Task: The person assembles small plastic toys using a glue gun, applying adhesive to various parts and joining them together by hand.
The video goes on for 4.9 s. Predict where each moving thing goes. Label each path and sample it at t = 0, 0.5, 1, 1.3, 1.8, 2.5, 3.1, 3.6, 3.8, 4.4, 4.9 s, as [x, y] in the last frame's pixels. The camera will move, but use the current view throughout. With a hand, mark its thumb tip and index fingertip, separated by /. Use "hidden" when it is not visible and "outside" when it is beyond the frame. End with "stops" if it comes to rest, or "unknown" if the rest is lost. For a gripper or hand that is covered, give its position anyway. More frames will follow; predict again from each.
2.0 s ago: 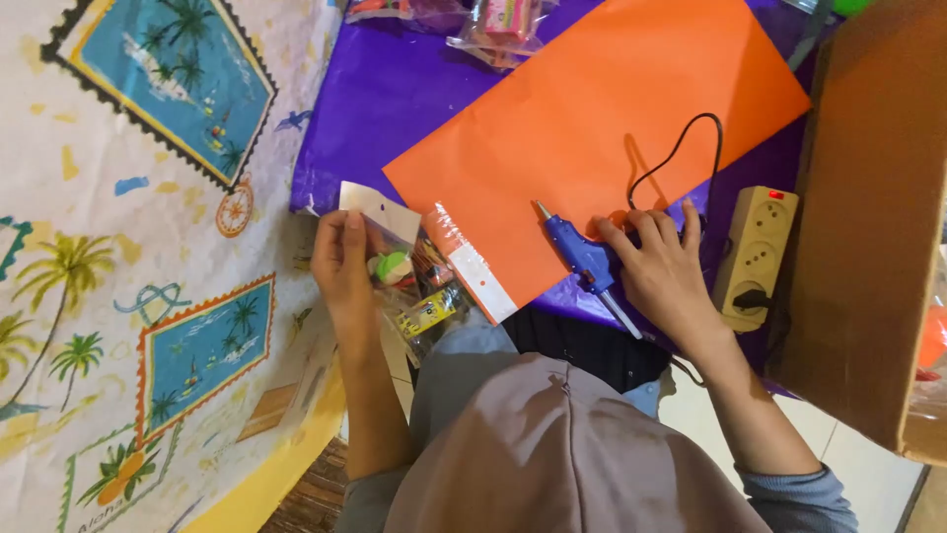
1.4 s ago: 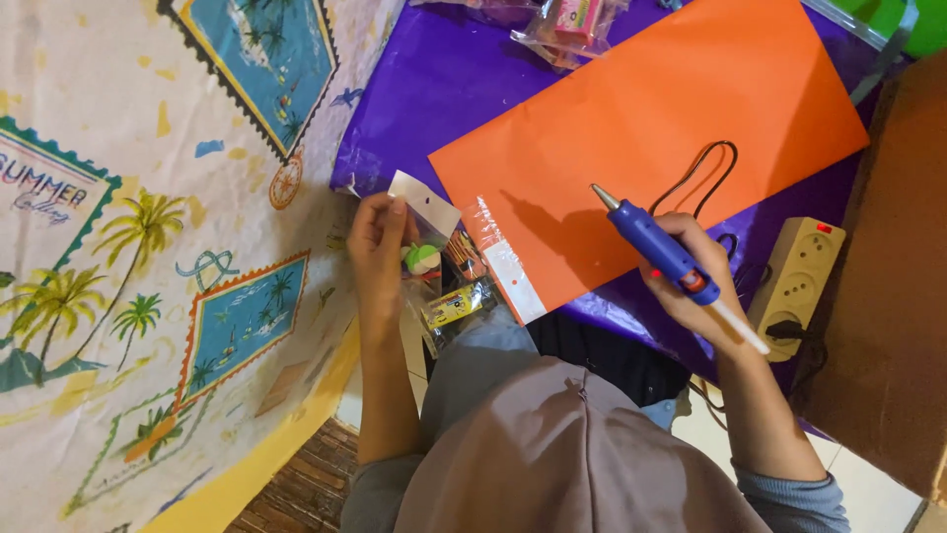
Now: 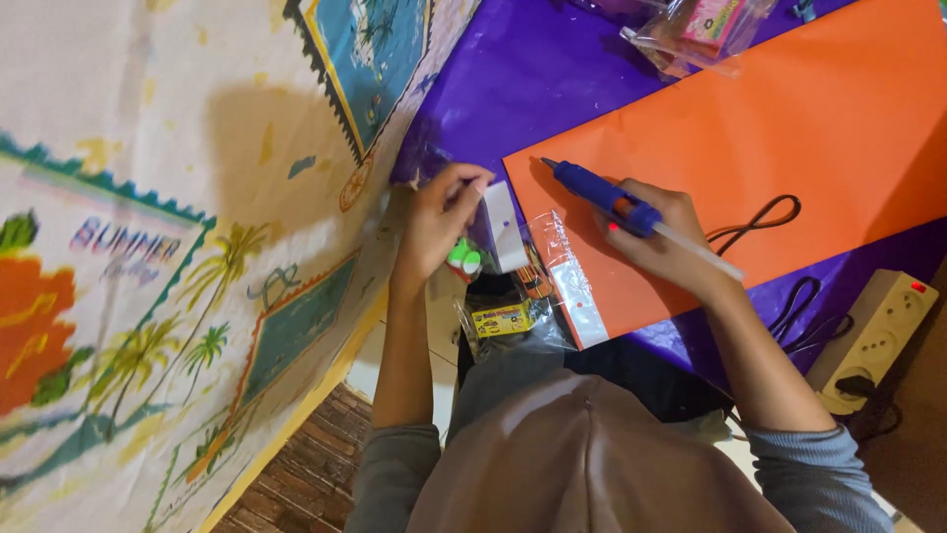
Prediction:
blue hot glue gun: [604, 197] [623, 216] [633, 227] [636, 237] [615, 250] [615, 259] [617, 257] [623, 258] stops
clear packet with green toy and white header: [473, 247] [499, 289] [506, 289] [509, 293] [515, 296] [521, 294] stops
left hand: [481, 184]/[490, 178] [530, 239]/[537, 232] [529, 241]/[545, 230] [532, 245]/[545, 236] [522, 260]/[545, 243] [517, 275]/[539, 231] [516, 285]/[544, 231] [513, 274]/[536, 220] stops
right hand: [599, 220]/[611, 219] [617, 243]/[621, 235] [620, 245]/[623, 242] [618, 255]/[619, 242] [615, 270]/[614, 252] [625, 286]/[621, 266] [625, 290]/[609, 260] [638, 288]/[619, 262] [636, 282]/[632, 261] [638, 289]/[623, 270] [635, 273]/[630, 256]

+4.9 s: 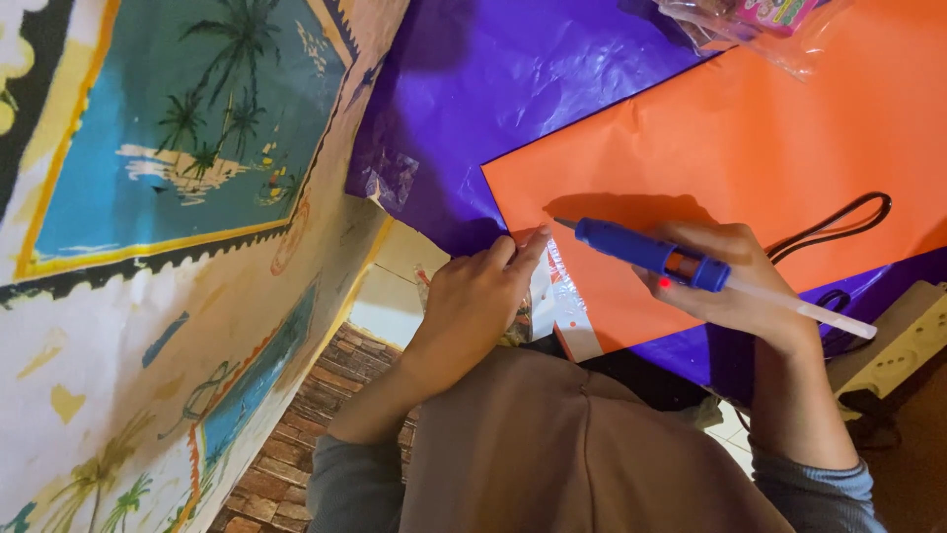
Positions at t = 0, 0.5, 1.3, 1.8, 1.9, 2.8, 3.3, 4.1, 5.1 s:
blue hot glue gun: [651, 255] [628, 218] [602, 208] [597, 206] [596, 204] [604, 178] stops
clear packet with green toy and white header: [525, 311] [481, 284] [487, 244] [485, 240] [485, 239] [483, 222] [451, 200] stops
left hand: [510, 278]/[538, 218] [483, 235]/[487, 211] [488, 183]/[483, 182] [482, 178]/[479, 184] [482, 179]/[479, 184] [487, 158]/[476, 165] [449, 131]/[455, 139] [452, 132]/[461, 144] [451, 132]/[460, 147]
right hand: [658, 282]/[655, 262] [616, 237]/[634, 228] [592, 227]/[607, 219] [586, 226]/[604, 222] [586, 225]/[603, 218] [596, 201]/[617, 198] [599, 198]/[623, 207] [595, 199]/[625, 210] [597, 212]/[623, 205]

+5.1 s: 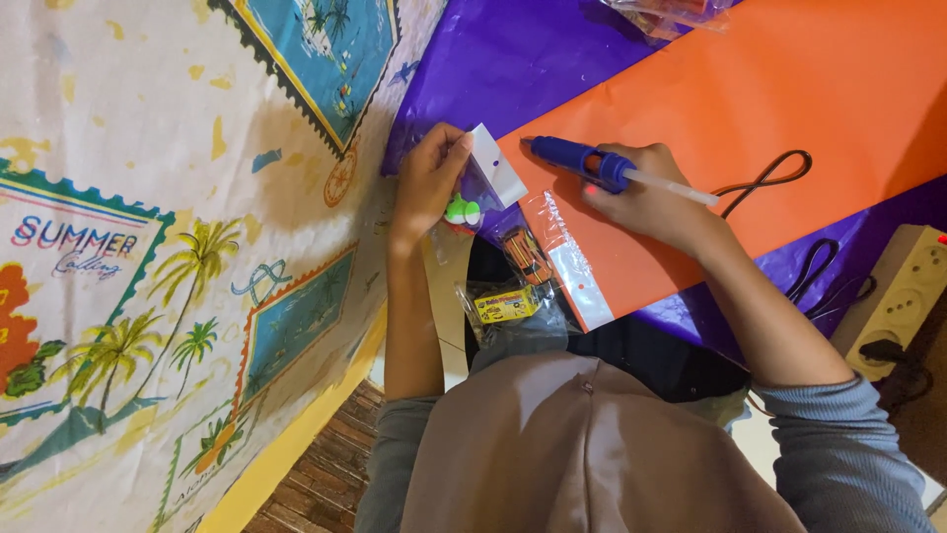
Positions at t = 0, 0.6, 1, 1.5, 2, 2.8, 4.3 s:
blue hot glue gun: [582, 160] [580, 141] [546, 116] [562, 99] [580, 96] [583, 118] [598, 115]
clear packet with green toy and white header: [468, 198] [467, 198] [465, 198] [462, 197] [493, 194] [499, 196] [515, 195]
left hand: [465, 140]/[472, 155] [463, 138]/[470, 153] [460, 144]/[464, 152] [456, 143]/[461, 153] [493, 138]/[490, 143] [501, 139]/[495, 130] [520, 153]/[517, 136]
right hand: [582, 188]/[602, 180] [589, 175]/[612, 169] [572, 155]/[596, 151] [594, 136]/[607, 141] [559, 135]/[570, 145] [566, 159]/[569, 155] [574, 148]/[576, 168]

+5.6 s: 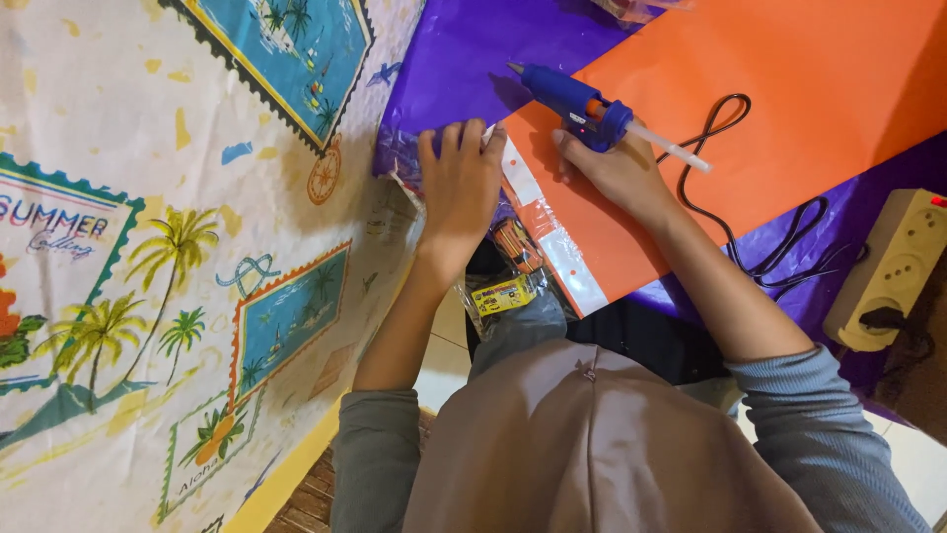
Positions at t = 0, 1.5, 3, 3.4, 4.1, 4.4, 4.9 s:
blue hot glue gun: [576, 104] [577, 104] [605, 150] [610, 159] stops
clear packet with green toy and white header: [509, 195] [511, 197] [475, 192] stops
left hand: [491, 148]/[502, 131] [511, 159]/[503, 130] [484, 154]/[473, 174] [461, 153]/[462, 187] [496, 161]/[486, 172] [498, 163]/[483, 182] [485, 163]/[474, 180]
right hand: [556, 134]/[559, 163] [557, 133]/[558, 160] [585, 183]/[593, 190] [588, 193]/[593, 203] stops

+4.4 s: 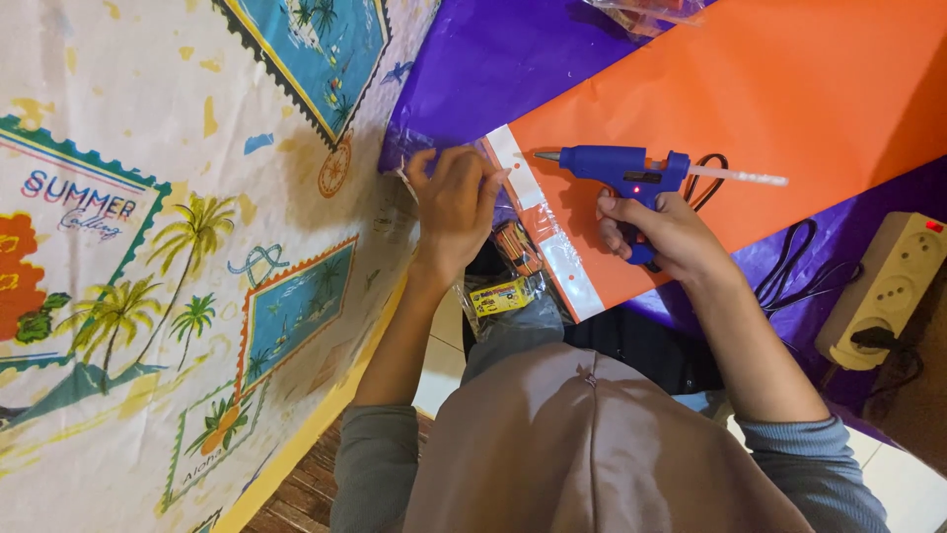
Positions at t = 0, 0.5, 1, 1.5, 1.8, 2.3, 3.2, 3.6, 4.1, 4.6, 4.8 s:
clear packet with green toy and white header: [499, 194] [499, 194] [499, 194] [499, 194] [499, 194] [499, 194] [499, 194] [499, 194] [513, 180] [504, 166] [500, 165]
left hand: [508, 165]/[491, 184] [494, 165]/[483, 181] [485, 164]/[487, 159] [486, 170]/[489, 166] [492, 169]/[486, 171] [493, 166]/[481, 175] [477, 155]/[470, 186] [524, 209]/[514, 161] [515, 204]/[512, 155] [509, 159]/[505, 149] [511, 166]/[510, 150]

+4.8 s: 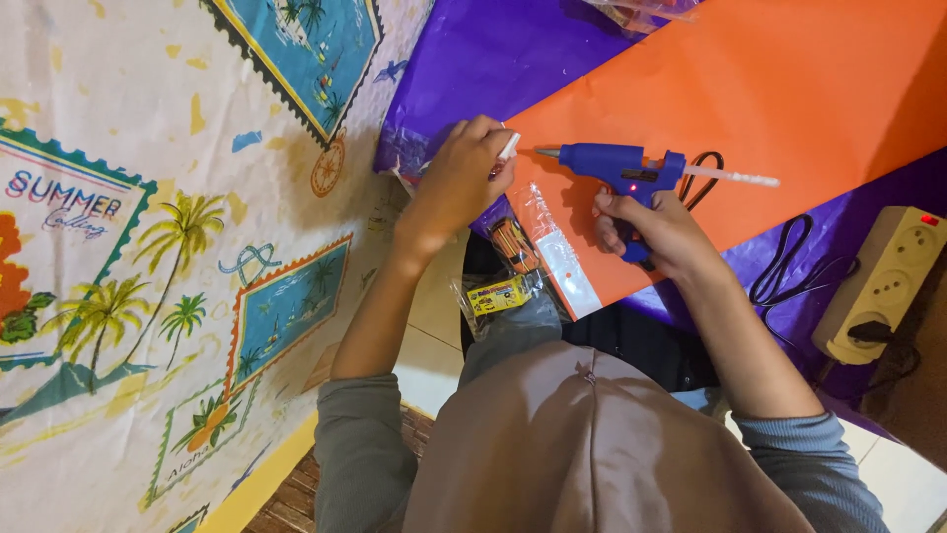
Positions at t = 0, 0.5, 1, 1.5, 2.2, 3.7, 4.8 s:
blue hot glue gun: [621, 166] [605, 171] [573, 163] [568, 157] [572, 167] [570, 169] [550, 209]
clear packet with green toy and white header: [499, 161] [495, 137] [491, 130] stops
left hand: [512, 164]/[510, 147] [499, 135]/[497, 135] [498, 127]/[491, 128] stops
right hand: [597, 196]/[601, 212] [586, 203]/[594, 216] [566, 196]/[570, 201] [563, 188]/[569, 200] [567, 198]/[572, 205] [571, 203]/[584, 199] [569, 238]/[577, 212]

